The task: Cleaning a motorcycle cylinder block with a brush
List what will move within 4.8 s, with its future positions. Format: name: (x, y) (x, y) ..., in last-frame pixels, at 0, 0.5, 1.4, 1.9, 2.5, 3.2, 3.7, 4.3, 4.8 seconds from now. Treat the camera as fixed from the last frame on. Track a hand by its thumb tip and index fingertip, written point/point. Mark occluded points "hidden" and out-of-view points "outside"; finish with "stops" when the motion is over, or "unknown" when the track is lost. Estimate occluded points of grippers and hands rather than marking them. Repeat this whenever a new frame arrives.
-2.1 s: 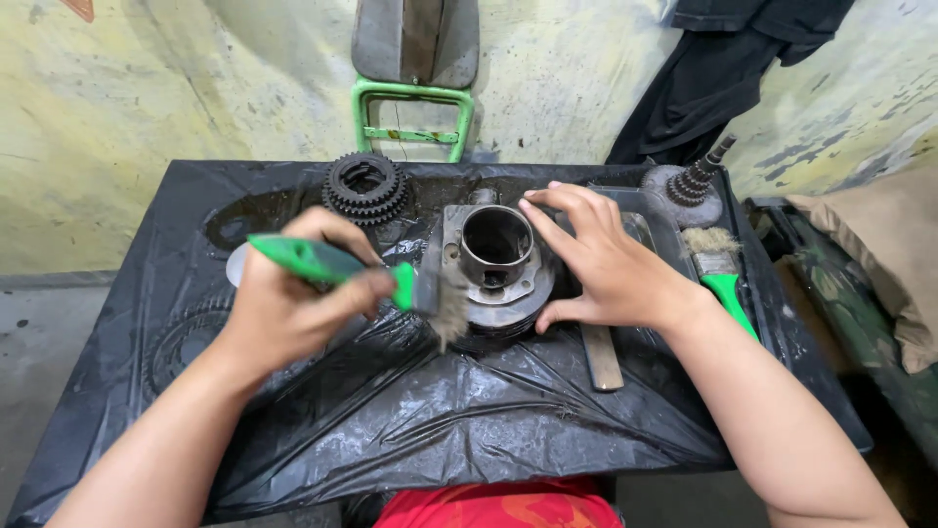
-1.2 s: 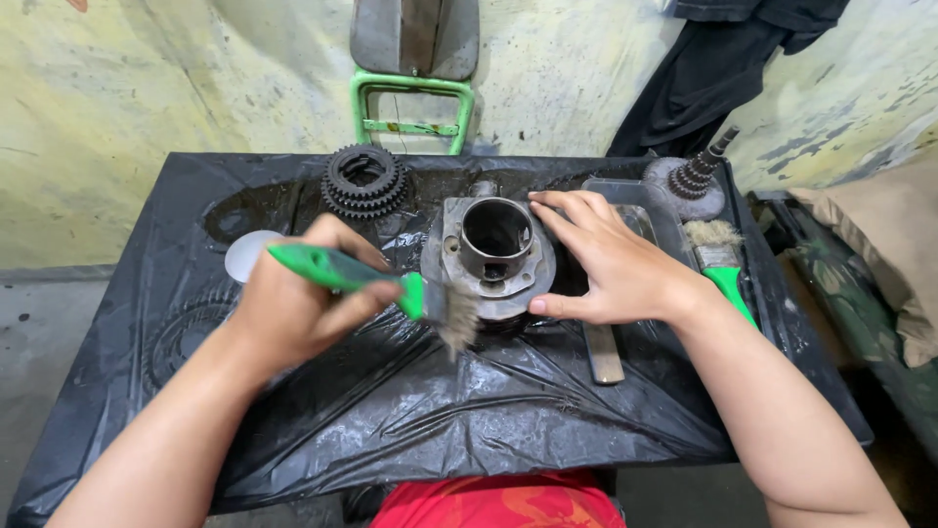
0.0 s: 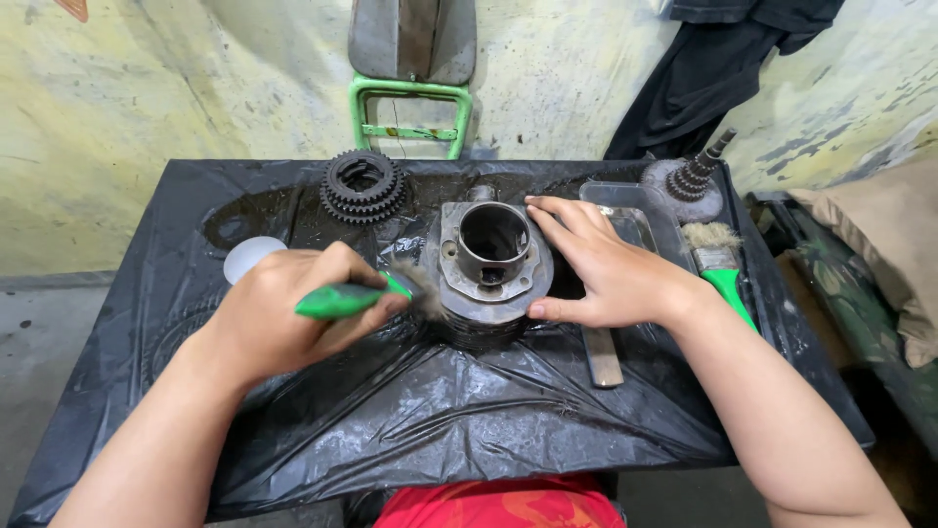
green-handled paintbrush: (369, 296) (412, 369) (424, 383) (390, 333) (410, 362) (403, 355) (424, 370) (423, 372) (451, 388)
left hand: (398, 303)/(369, 286) (446, 383)/(397, 380) (449, 374)/(419, 383) (419, 335)/(392, 330) (439, 359)/(422, 352) (432, 353)/(416, 353) (459, 389)/(427, 378) (450, 392)/(422, 373) (474, 398)/(452, 387)

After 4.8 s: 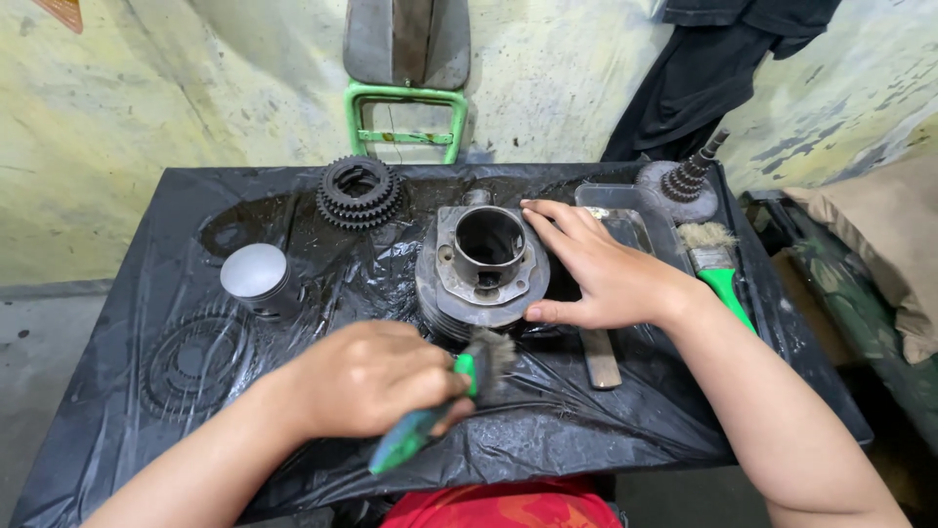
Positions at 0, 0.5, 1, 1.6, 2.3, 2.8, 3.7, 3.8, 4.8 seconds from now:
green-handled paintbrush: (447, 393) (398, 373) (400, 331) (376, 304) (378, 309) (364, 279) (360, 258) (366, 281) (357, 236)
left hand: (471, 402)/(448, 392) (415, 364)/(378, 380) (418, 336)/(415, 320) (397, 300)/(381, 296) (403, 303)/(385, 295) (374, 269)/(354, 266) (377, 259)/(361, 248) (390, 282)/(372, 270) (368, 236)/(370, 224)

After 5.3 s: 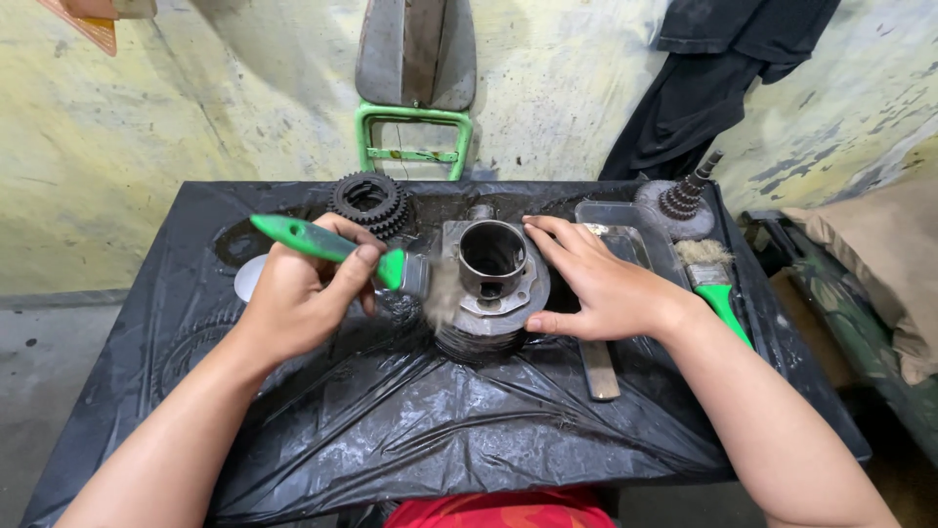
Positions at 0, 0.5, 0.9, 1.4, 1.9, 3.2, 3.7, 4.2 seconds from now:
left hand: (371, 248)/(383, 249) (375, 245)/(384, 237) (375, 244)/(382, 231) (372, 249)/(386, 246) (374, 240)/(381, 227) (367, 246)/(382, 250) (369, 243)/(385, 234) (366, 241)/(382, 238)

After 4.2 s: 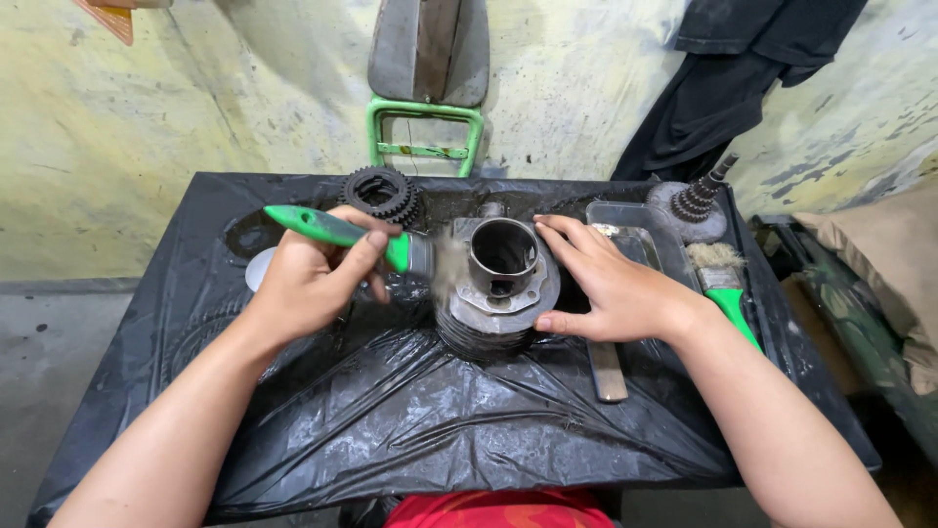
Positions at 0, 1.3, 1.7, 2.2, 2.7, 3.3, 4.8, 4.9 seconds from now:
left hand: (378, 237)/(394, 234) (386, 243)/(399, 231) (381, 242)/(394, 222) (372, 234)/(388, 216) (374, 255)/(395, 245) (375, 245)/(395, 223) (391, 254)/(406, 228) (387, 262)/(407, 247)

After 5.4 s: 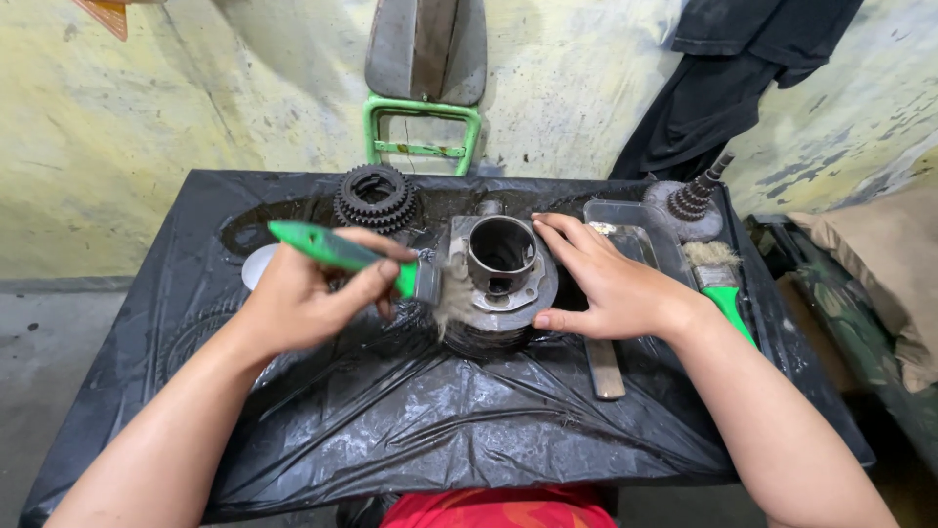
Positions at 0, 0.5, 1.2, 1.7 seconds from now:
left hand: (389, 268)/(410, 259) (392, 253)/(405, 237) (400, 272)/(406, 260) (399, 274)/(405, 265)
right hand: (533, 327)/(534, 228) (545, 326)/(519, 245) (520, 349)/(514, 267) (533, 325)/(523, 251)

